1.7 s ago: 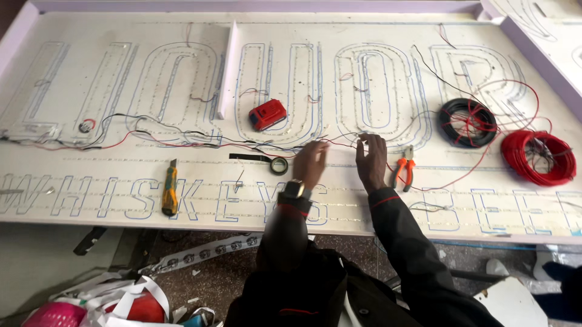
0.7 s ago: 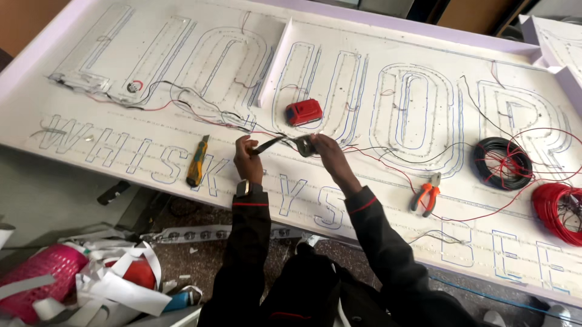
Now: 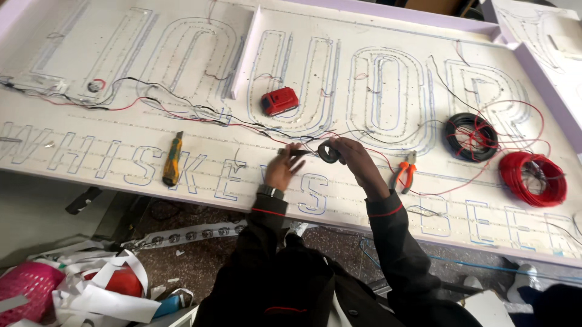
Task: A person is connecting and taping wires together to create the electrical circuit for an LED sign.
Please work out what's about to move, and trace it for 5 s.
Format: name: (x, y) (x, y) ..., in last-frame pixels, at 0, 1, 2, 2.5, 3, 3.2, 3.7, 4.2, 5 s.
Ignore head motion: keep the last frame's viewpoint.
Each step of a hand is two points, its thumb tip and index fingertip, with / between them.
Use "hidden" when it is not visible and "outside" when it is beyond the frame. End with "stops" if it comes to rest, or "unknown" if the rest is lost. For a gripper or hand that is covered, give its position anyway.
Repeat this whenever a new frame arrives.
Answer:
black electrical tape roll: (328, 152) (310, 174) (330, 165) (362, 166) (358, 175) (380, 178) (388, 179) (381, 179) (383, 178)
left hand: (287, 145)/(294, 143) (284, 147)/(288, 146) (236, 118)/(235, 112) (268, 141)/(269, 139) (258, 148)/(254, 149) (262, 153)/(256, 153) (276, 159)/(272, 161) (274, 160)/(260, 148) (379, 202)/(358, 174)
right hand: (332, 141)/(330, 151) (310, 170)/(309, 176) (323, 160)/(331, 172) (368, 165)/(364, 169) (360, 172)/(357, 177) (374, 175)/(376, 180) (381, 175)/(388, 183) (371, 174)/(383, 182) (376, 169)/(385, 181)

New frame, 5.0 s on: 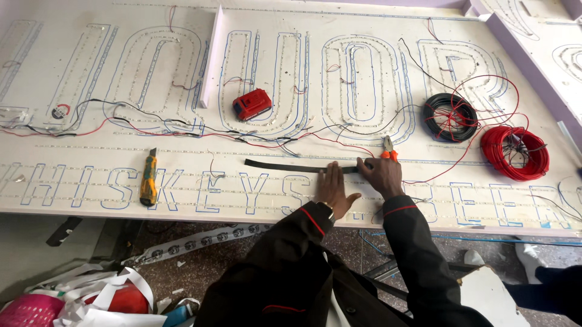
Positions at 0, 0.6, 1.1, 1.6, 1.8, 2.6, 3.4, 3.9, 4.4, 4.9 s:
yellow utility knife: (149, 179) (149, 179) (149, 179) (151, 174) (193, 160) (286, 180) (286, 182) (320, 180) (325, 186) (355, 181)
left hand: (363, 194)/(339, 167) (373, 196)/(347, 162) (248, 169)/(230, 156) (155, 182)/(150, 189) (195, 180)/(207, 180) (277, 183)/(269, 166) (282, 185)/(273, 165) (305, 188)/(293, 167) (324, 196)/(313, 171) (328, 193)/(314, 170)
right hand: (357, 160)/(368, 171) (374, 151)/(374, 149) (382, 146)/(371, 155) (382, 153)/(378, 158) (318, 187)/(308, 188) (288, 195)/(285, 173) (293, 199)/(288, 178) (324, 196)/(321, 172) (330, 199)/(324, 180) (359, 197)/(357, 177)

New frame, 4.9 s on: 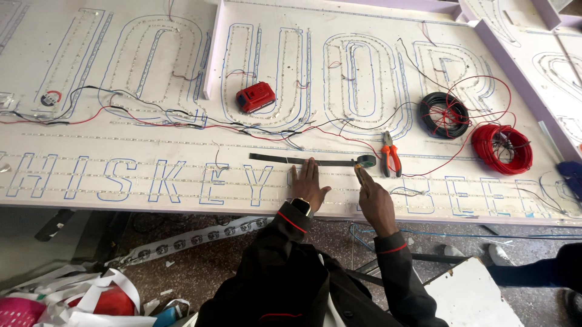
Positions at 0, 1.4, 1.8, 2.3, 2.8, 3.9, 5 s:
yellow utility knife: (360, 174) (332, 184) (321, 189) (335, 200) stops
short piece of black tape: (267, 157) (267, 161) (266, 160) (291, 152) (342, 155) (349, 138) (340, 133)
left hand: (331, 187)/(316, 164) (254, 162)/(249, 155) (249, 158)/(249, 156) (282, 147)/(284, 147) (345, 148)/(353, 147) (344, 123)/(347, 123) (341, 122)/(340, 121)
right hand: (363, 190)/(361, 171) (333, 195)/(334, 176) (324, 200)/(323, 182) (338, 182)/(340, 174) (366, 147)/(340, 154) (355, 122)/(351, 123) (340, 132)/(340, 139)

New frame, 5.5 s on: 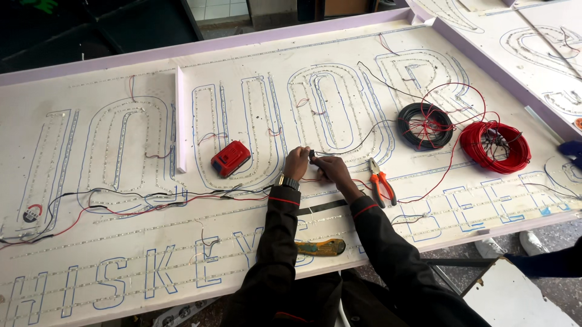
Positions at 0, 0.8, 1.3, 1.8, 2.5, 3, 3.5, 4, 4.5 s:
short piece of black tape: (313, 158) (319, 153) (309, 138) (317, 146) (313, 148) (313, 155) (315, 155) (323, 145) (320, 158)
left hand: (308, 146)/(309, 152) (309, 152)/(316, 149) (311, 149)/(313, 157) (314, 155)/(317, 156) (315, 160)/(316, 160) (310, 150)/(313, 153) (312, 152)/(315, 150) (315, 161)/(318, 162) (315, 158)/(315, 158)
right hand: (314, 159)/(314, 162) (323, 145)/(320, 152) (331, 142)/(327, 137) (312, 149)/(315, 153) (306, 148)/(310, 148) (326, 155)/(315, 144) (319, 154)/(316, 152) (319, 142)/(323, 153) (320, 141)/(319, 143)

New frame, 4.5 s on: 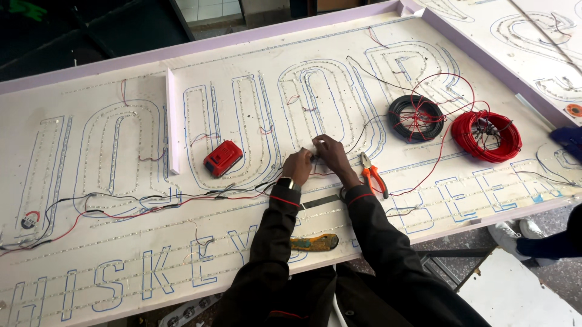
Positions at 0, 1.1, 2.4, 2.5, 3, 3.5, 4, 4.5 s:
short piece of black tape: (315, 155) (308, 159) (311, 148) (312, 148) (312, 149) (311, 152) (306, 155) (302, 154)
right hand: (314, 138)/(313, 140) (310, 156)/(309, 153) (311, 147)/(310, 145) (317, 145)/(313, 143) (313, 143)/(312, 143) (319, 142)/(316, 133) (313, 155)/(309, 155) (308, 155)/(307, 151)

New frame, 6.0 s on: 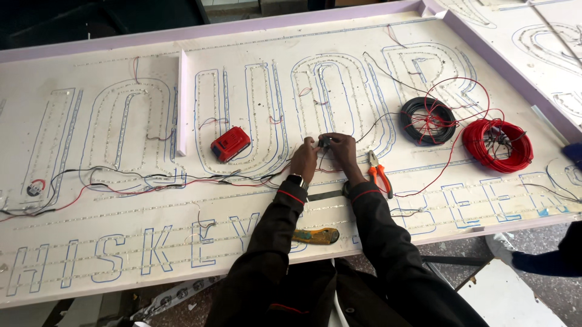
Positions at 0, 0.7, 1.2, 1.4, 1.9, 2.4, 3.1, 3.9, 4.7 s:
thin black wire: (365, 135) (364, 134) (363, 132) (363, 131) (362, 131) (361, 133) (362, 135) (361, 141) (373, 127)
left hand: (318, 147)/(313, 142) (318, 146)/(314, 142) (314, 135)/(314, 146) (315, 141)/(313, 149) (311, 141)/(310, 146) (312, 145)/(316, 145) (314, 149)/(312, 145) (315, 147)/(316, 152) (316, 156)/(323, 154)
right hand: (324, 138)/(321, 134) (319, 148)/(318, 133) (326, 145)/(318, 140) (321, 147)/(318, 139) (320, 138)/(318, 139) (318, 139)/(318, 141) (313, 139)/(317, 140) (323, 155)/(318, 143) (338, 129)/(342, 131)

